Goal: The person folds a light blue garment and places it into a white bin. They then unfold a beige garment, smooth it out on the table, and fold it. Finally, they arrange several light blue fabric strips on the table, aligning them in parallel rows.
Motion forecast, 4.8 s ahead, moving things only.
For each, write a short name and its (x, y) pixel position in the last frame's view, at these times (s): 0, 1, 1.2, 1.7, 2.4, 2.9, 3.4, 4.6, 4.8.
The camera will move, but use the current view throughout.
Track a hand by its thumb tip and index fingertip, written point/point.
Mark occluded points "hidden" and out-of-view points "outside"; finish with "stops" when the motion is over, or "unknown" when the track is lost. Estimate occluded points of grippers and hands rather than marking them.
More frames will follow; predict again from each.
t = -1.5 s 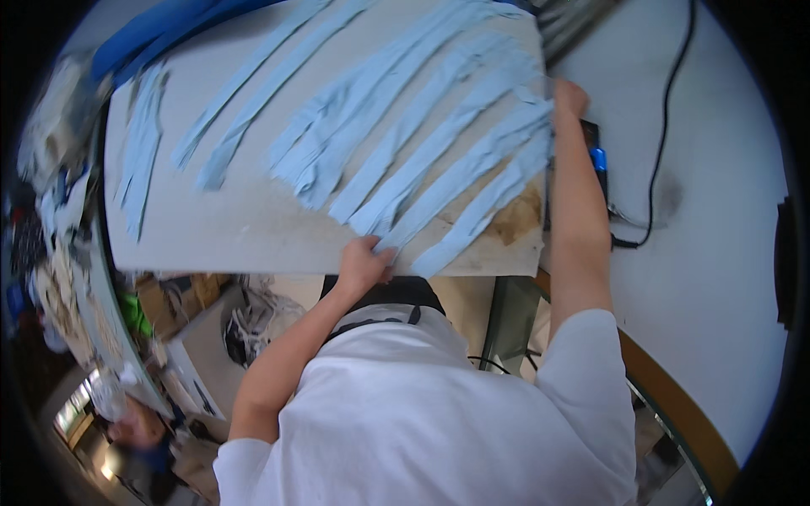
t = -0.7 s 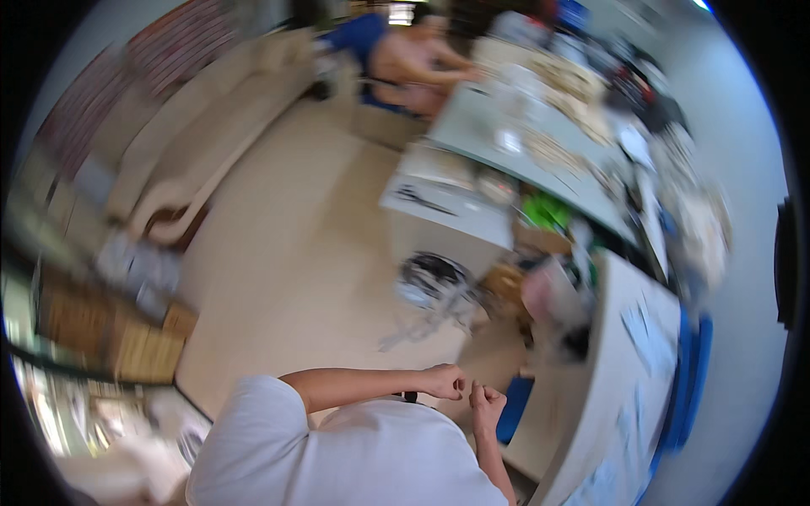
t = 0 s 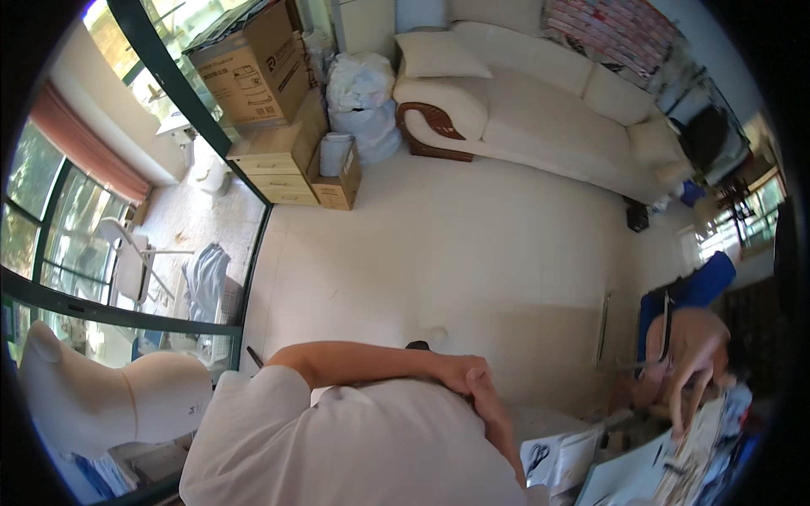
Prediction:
left hand: (475, 396)/(480, 394) (655, 203)/(658, 209) (682, 191)/(686, 197) (723, 216)/(727, 225) (747, 281)/(747, 290) (745, 325)/(743, 333) (724, 342)/(722, 342) (694, 358)/(692, 359) (696, 359)/(694, 359)
right hand: (470, 373)/(465, 365) (659, 176)/(648, 187) (680, 168)/(671, 181) (723, 200)/(715, 206) (749, 272)/(741, 274) (751, 322)/(745, 321) (725, 348)/(721, 350) (699, 372)/(698, 373) (691, 368)/(689, 369)

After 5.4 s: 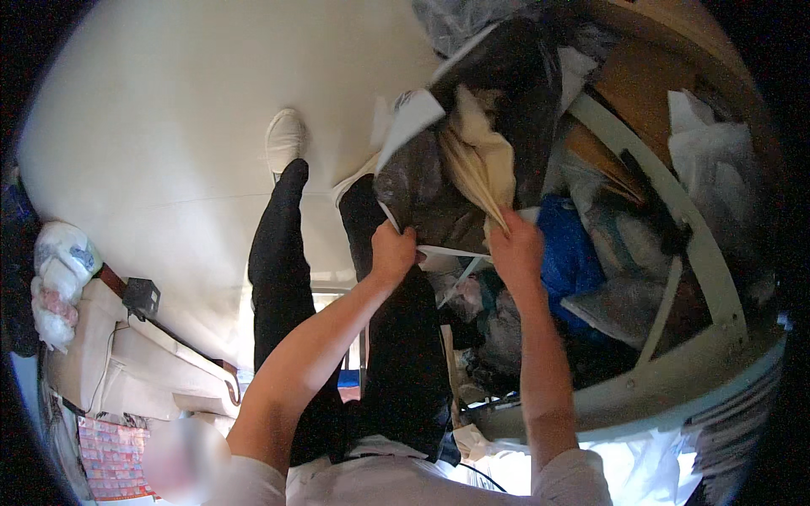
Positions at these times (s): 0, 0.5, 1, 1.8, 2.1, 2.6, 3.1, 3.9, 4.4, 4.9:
gray plastic mailing bag: (449, 145) (415, 146) (444, 157) (444, 157) (444, 157) (444, 157) (444, 157) (441, 193) (415, 306) (544, 219)
large beige fabric piece: (478, 158) (581, 397) outside outside outside outside (386, 335) (358, 185) (277, 262) (291, 384)
left hand: (410, 227)/(414, 224) (435, 254)/(416, 263) (576, 407)/(570, 409) outside outside/(355, 499) outside/(207, 486) outside (361, 294)/(360, 283) (367, 343)/(377, 315) (427, 336)/(444, 292)
right hand: (499, 227)/(498, 208) (599, 504)/(611, 482) outside outside outside/(461, 476) (318, 379)/(337, 312) (437, 206)/(471, 206) (415, 247)/(408, 244) outside/(315, 501) outside

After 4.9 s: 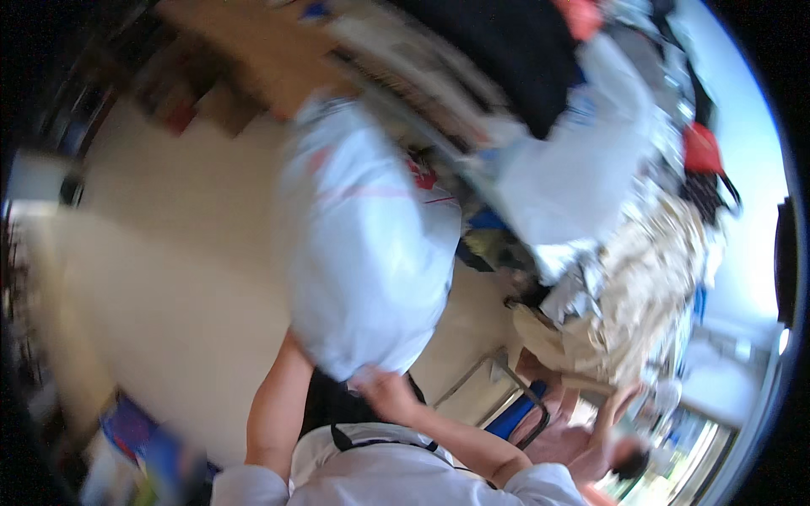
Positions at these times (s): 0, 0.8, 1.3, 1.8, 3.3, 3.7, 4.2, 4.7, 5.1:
gray plastic mailing bag: (367, 240) (342, 274) (367, 246) hidden (379, 284) (379, 284) (379, 284) hidden hidden
large beige fabric piece: (323, 332) (301, 337) hidden hidden hidden hidden hidden hidden hidden
beige garment with thin straps: hidden hidden hidden (616, 63) outside outside outside outside outside
left hand: (353, 301)/(357, 289) (323, 237)/(328, 226) (376, 237)/(369, 232) (480, 262)/(474, 261) outside outside outside outside outside
right hand: (360, 375)/(363, 378) (433, 375)/(429, 389) (670, 143)/(665, 139) (625, 74)/(623, 72) outside outside outside outside outside

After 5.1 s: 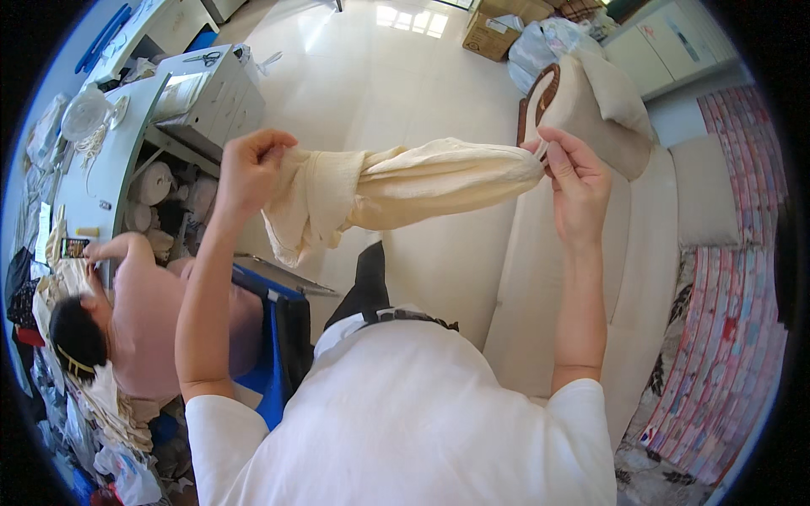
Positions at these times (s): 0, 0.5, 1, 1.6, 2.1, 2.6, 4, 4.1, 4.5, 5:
beige garment with thin straps: (392, 187) outside outside outside hidden hidden outside outside outside outside
left hand: (288, 148)/(299, 140) outside outside outside outside outside outside outside outside outside
right hand: (554, 147)/(540, 134) outside outside outside outside outside outside outside outside outside

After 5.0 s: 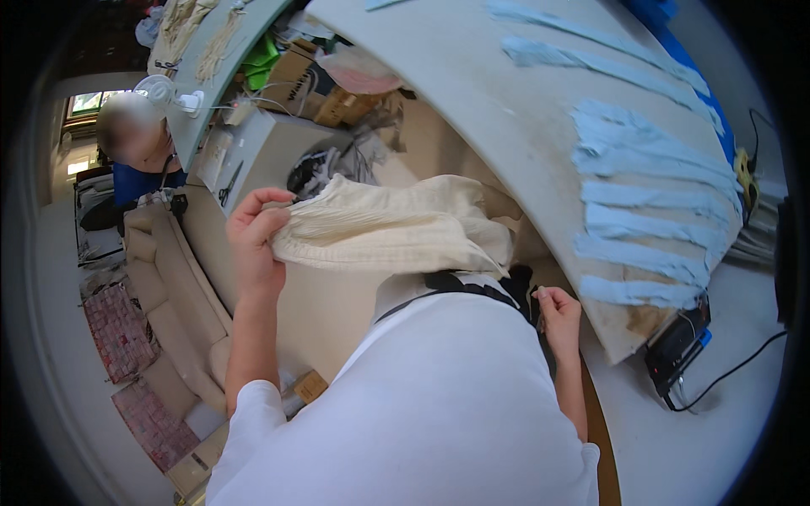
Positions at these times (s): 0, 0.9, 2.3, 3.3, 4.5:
beige garment with thin straps: (392, 228) outside outside stops
right hand: (545, 288)/(537, 297) (498, 227)/(491, 232) (576, 304)/(574, 305) (586, 289)/(578, 292) (599, 300)/(590, 298)

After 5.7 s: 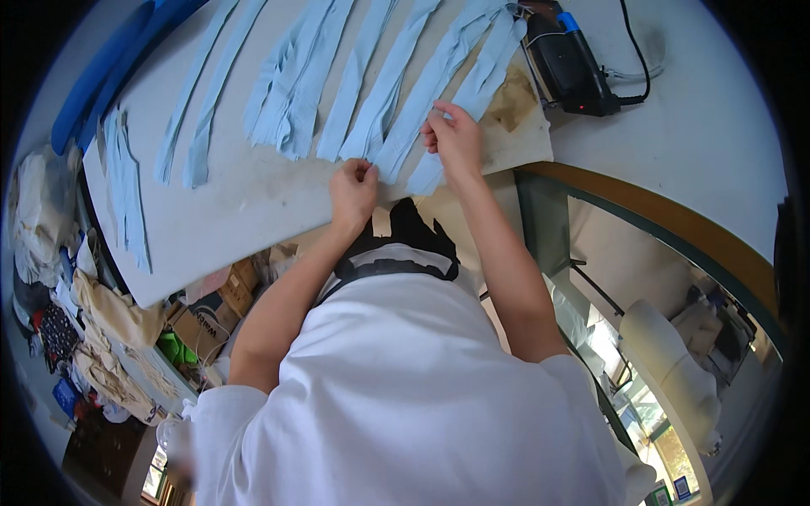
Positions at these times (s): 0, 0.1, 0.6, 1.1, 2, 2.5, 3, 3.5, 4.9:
light blue fabric strip: (428, 86) (428, 86) (436, 80) (443, 68) (434, 69) stops
light blue fabric strip: (356, 70) (356, 70) (356, 70) (356, 70) (355, 57) (335, 61) (337, 52) stops
left hand: (374, 169)/(369, 170) (372, 169)/(369, 172) (378, 154)/(363, 142) (417, 145)/(412, 154) (329, 127)/(323, 122) (334, 120)/(332, 122) (346, 126)/(335, 124) (354, 129)/(336, 123) (354, 111)/(355, 110)
right hand: (431, 116)/(430, 107) (429, 105)/(427, 102) (406, 120)/(412, 137) (421, 103)/(416, 111) (369, 161)/(366, 156) (354, 114)/(343, 124) (361, 112)/(351, 111) (366, 123)/(356, 113) (376, 124)/(369, 111)

